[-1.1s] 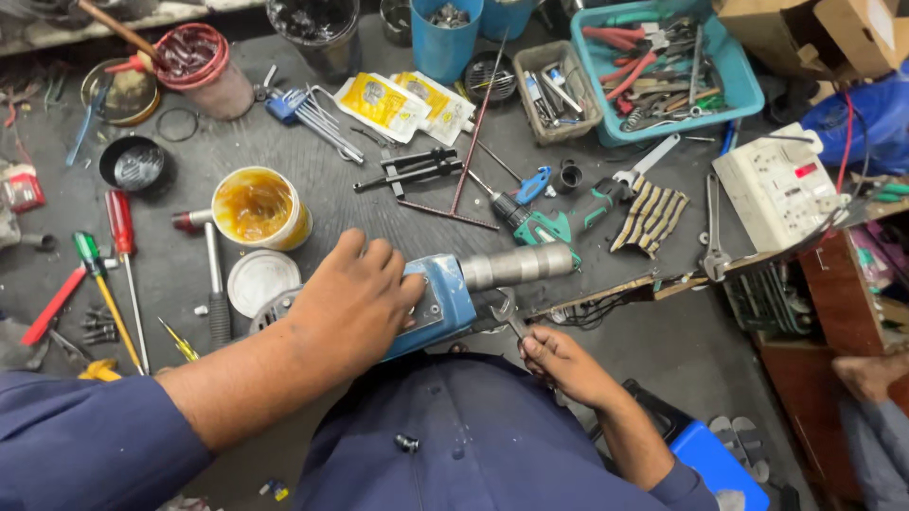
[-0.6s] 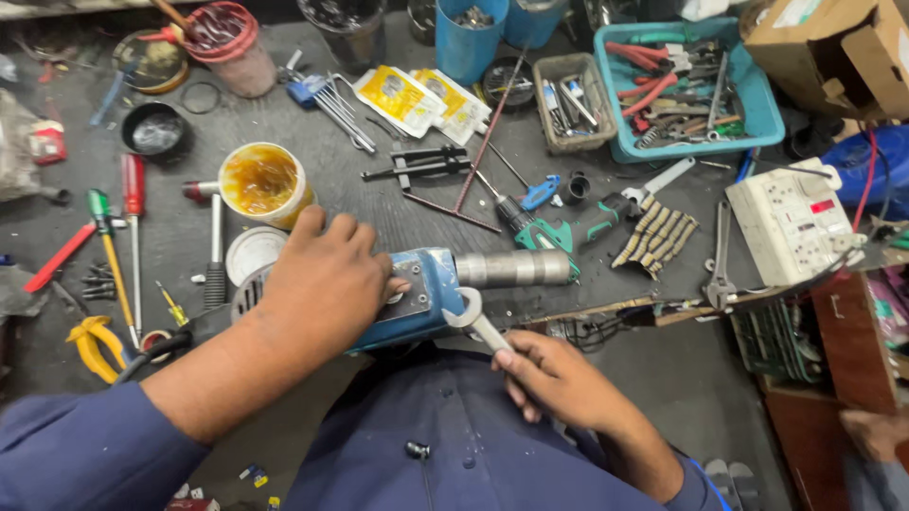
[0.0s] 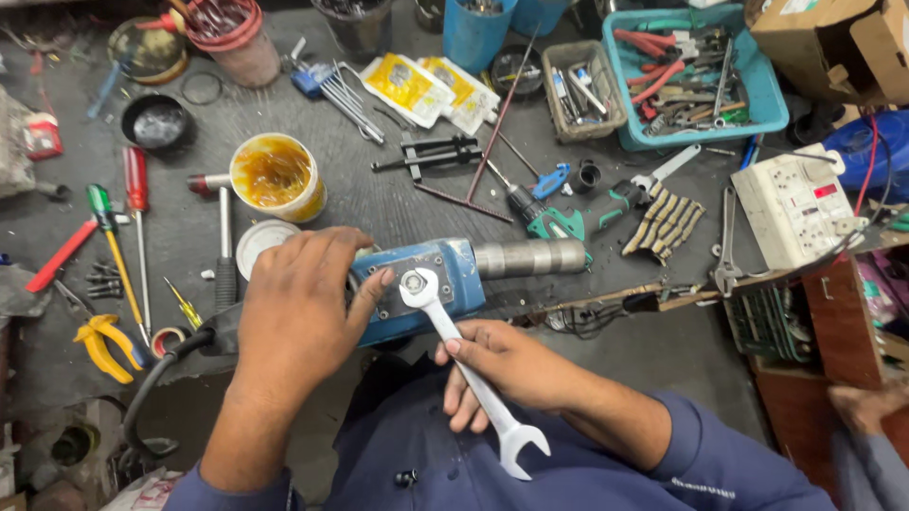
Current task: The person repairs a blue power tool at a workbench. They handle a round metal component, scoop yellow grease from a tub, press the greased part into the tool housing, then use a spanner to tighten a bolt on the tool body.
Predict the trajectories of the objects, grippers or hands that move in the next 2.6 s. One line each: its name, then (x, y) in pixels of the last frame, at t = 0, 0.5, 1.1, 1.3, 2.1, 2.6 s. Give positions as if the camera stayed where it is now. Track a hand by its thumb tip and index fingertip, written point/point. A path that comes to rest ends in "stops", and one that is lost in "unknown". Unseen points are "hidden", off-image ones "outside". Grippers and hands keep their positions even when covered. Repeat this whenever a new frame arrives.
silver open-ended spanner: (472, 372) (428, 233) (496, 262) (510, 352) (474, 369) (418, 249)
left hand: (387, 278)/(363, 245) (298, 283)/(237, 207) (267, 259)/(246, 206) (287, 254)/(271, 206) (296, 257)/(275, 206) (250, 272)/(215, 220)
right hand: (452, 342)/(444, 363) (430, 246)/(464, 219) (505, 287)/(495, 269) (490, 326)/(488, 347) (452, 329)/(448, 353) (404, 247)/(441, 223)

